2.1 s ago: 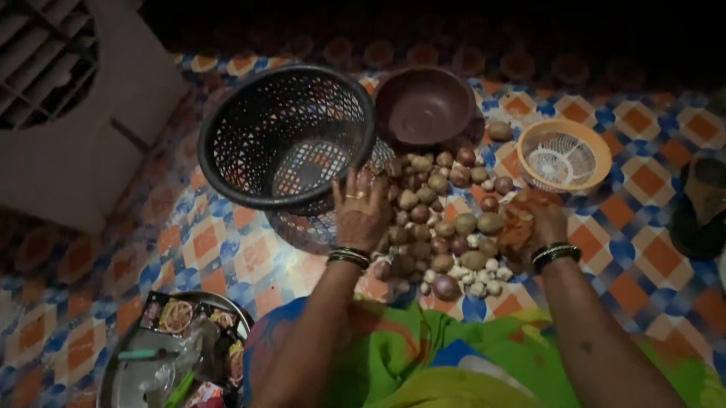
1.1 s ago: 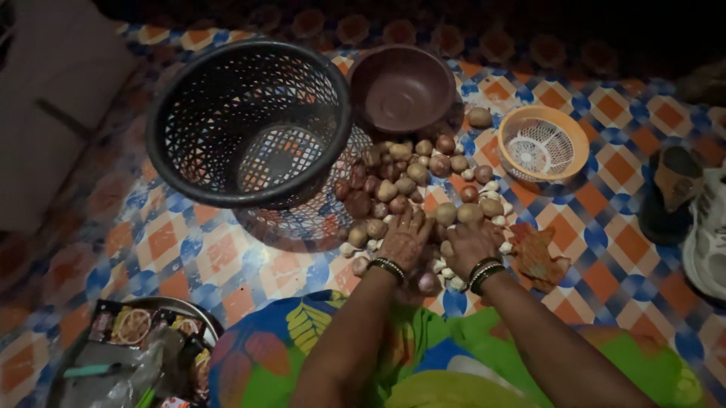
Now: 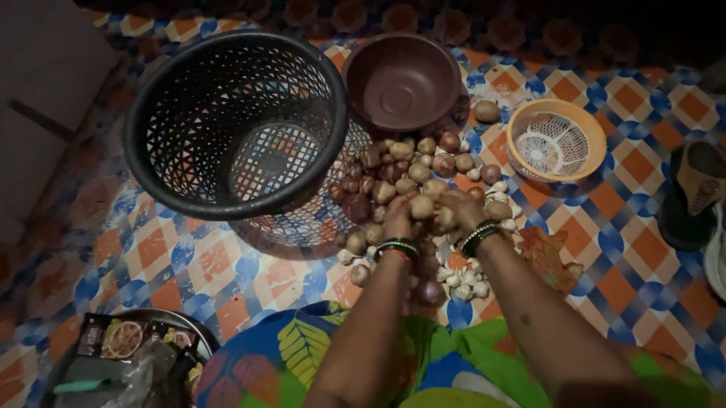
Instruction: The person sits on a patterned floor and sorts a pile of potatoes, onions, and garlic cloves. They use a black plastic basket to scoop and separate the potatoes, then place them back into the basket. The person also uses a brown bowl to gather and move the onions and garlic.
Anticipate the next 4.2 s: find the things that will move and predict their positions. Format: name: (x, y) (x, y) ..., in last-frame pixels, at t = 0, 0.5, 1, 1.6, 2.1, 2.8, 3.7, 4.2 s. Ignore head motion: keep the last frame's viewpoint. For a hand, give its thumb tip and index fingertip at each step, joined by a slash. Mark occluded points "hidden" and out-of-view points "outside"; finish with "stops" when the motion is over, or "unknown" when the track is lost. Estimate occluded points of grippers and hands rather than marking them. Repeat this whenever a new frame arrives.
round brown potato: (421, 207) (413, 175) (331, 174) (238, 172) stops
oval tan potato: (436, 189) (400, 147) (346, 142) (280, 136) stops
left hand: (410, 201)/(417, 189) (381, 152)/(377, 134) (261, 162)/(278, 144) (377, 249)/(365, 248) (411, 247)/(399, 223) (433, 218)/(439, 188) (415, 197)/(417, 192) (416, 167)/(412, 155)
right hand: (440, 195)/(438, 198) (411, 142)/(398, 142) (343, 104)/(338, 104) (403, 257)/(404, 242) (453, 259)/(427, 246) (454, 190)/(436, 170) (450, 193)/(447, 171) (438, 170)/(447, 149)

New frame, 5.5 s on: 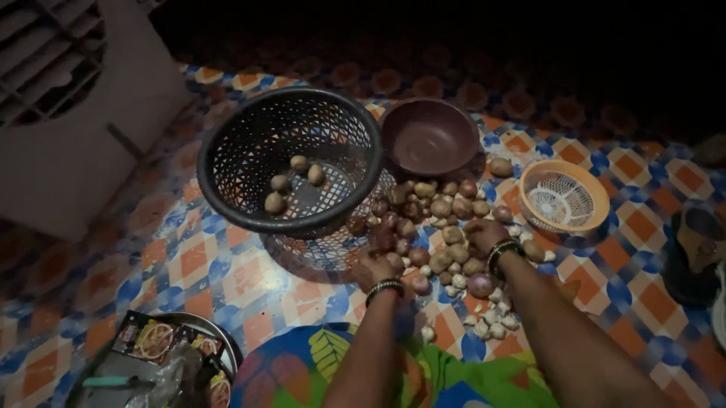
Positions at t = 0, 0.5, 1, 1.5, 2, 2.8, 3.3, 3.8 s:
small tan potato: hidden (459, 233) (459, 233) (459, 233) (459, 233) (309, 164) stops
brown potato: hidden hidden (460, 250) (453, 250) (471, 253) (293, 188) stops
oblong tan potato: hidden hidden hidden hidden hidden hidden (394, 259) (415, 260)
left hand: (385, 255)/(379, 250) (426, 282)/(426, 263) (437, 263)/(429, 244) (463, 287)/(467, 275) (444, 231)/(453, 225) (332, 182)/(349, 171) (377, 258)/(360, 261) (404, 255)/(393, 259)
right hand: (465, 234)/(461, 229) (463, 265)/(449, 245) (483, 242)/(490, 225) (473, 272)/(478, 256) (473, 230)/(463, 233) (403, 147)/(385, 156) (422, 348)/(416, 344) (466, 283)/(459, 271)

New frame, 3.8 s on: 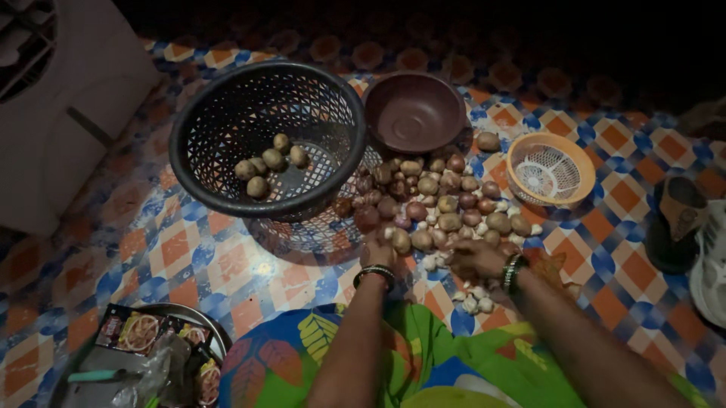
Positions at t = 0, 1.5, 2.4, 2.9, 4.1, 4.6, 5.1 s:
plump tan potato: (422, 240) (421, 207) (388, 143) (272, 146) stops
oblong tan potato: (400, 240) (410, 217) (357, 161) hidden (268, 202) stops
left hand: (390, 236)/(379, 240) (428, 204)/(407, 201) (332, 147)/(357, 151) (344, 136)/(363, 138) (391, 224)/(390, 206) (401, 230)/(402, 210) (422, 248)/(417, 242)
right hand: (451, 261)/(444, 250) (424, 219)/(413, 191) (407, 129)/(386, 139) (369, 138)/(372, 131) (447, 229)/(450, 206) (491, 202)/(502, 198) (527, 203)/(524, 206)

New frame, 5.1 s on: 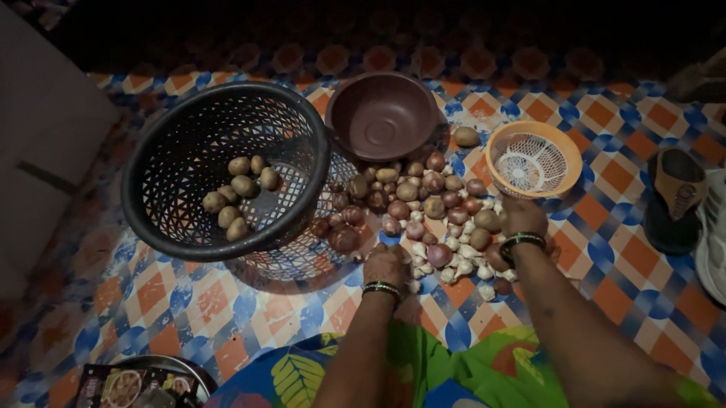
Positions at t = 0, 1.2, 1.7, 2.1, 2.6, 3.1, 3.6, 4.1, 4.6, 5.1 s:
round tan potato: hidden hidden hidden hidden (387, 262) (371, 251) (374, 252) (393, 269) (391, 263) (404, 254)
left hand: (403, 257)/(397, 250) (384, 240)/(378, 232) (403, 276)/(397, 242) (400, 275)/(398, 244) (453, 331)/(443, 326) (406, 260)/(399, 257) (324, 247)/(317, 249) (386, 237)/(365, 225) (396, 270)/(369, 253) (390, 270)/(386, 242)
right hand: (505, 198)/(503, 201) (445, 198)/(446, 196) (473, 235)/(470, 225) (472, 234)/(479, 219) (497, 302)/(482, 298) (473, 256)/(468, 254) (489, 252)/(480, 251) (437, 268)/(430, 265) (435, 268)/(425, 260) (416, 265)/(413, 258)

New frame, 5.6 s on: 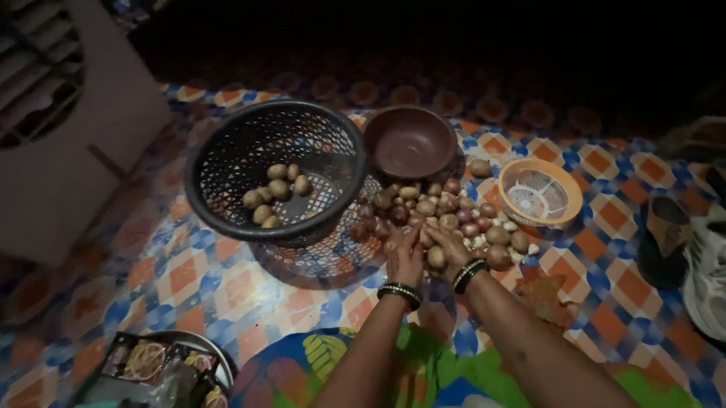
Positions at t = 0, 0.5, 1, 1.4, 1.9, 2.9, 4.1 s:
orange cloth: (542, 297) (542, 297) (542, 297) (588, 310) (583, 308) (572, 304) (572, 304)
round tan potato: (437, 257) (349, 192) (320, 188) stops
yellowish potato: (428, 236) (341, 174) (311, 205) (289, 227) stops
large brown potato: (497, 236) (497, 236) (497, 236) (497, 236) (497, 236) (459, 246) (327, 190)
oval brown potato: (520, 241) (520, 241) (520, 241) (520, 241) (517, 238) (470, 228) (345, 177)
left hand: (418, 245)/(416, 226) (316, 190)/(327, 175) (367, 210)/(369, 204) (425, 237)/(432, 235) (483, 244)/(477, 233) (454, 247)/(458, 241) (285, 211)/(303, 191)
right hand: (428, 228)/(422, 223) (355, 167)/(359, 160) (426, 214)/(432, 208) (535, 268)/(544, 266) (513, 239)/(516, 224) (466, 233)/(473, 216) (373, 154)/(359, 161)

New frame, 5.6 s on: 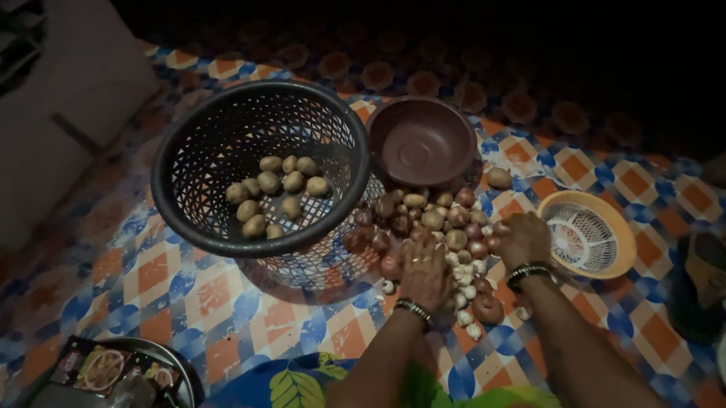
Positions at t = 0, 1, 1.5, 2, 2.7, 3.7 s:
large oval potato: (499, 178) (496, 182) hidden hidden (451, 208) (362, 185)
pale oblong potato: (415, 201) (415, 201) (415, 201) (415, 201) (415, 191) (303, 212)
left hand: (451, 277)/(439, 244) (477, 254)/(476, 237) (432, 206)/(426, 201) (437, 222)/(435, 213) (414, 188)/(405, 181) (403, 233)/(403, 227)
right hand: (500, 242)/(503, 236) (490, 196)/(487, 188) (449, 194)/(448, 190) (446, 215)/(448, 200) (458, 189)/(448, 186) (348, 162)/(357, 148)

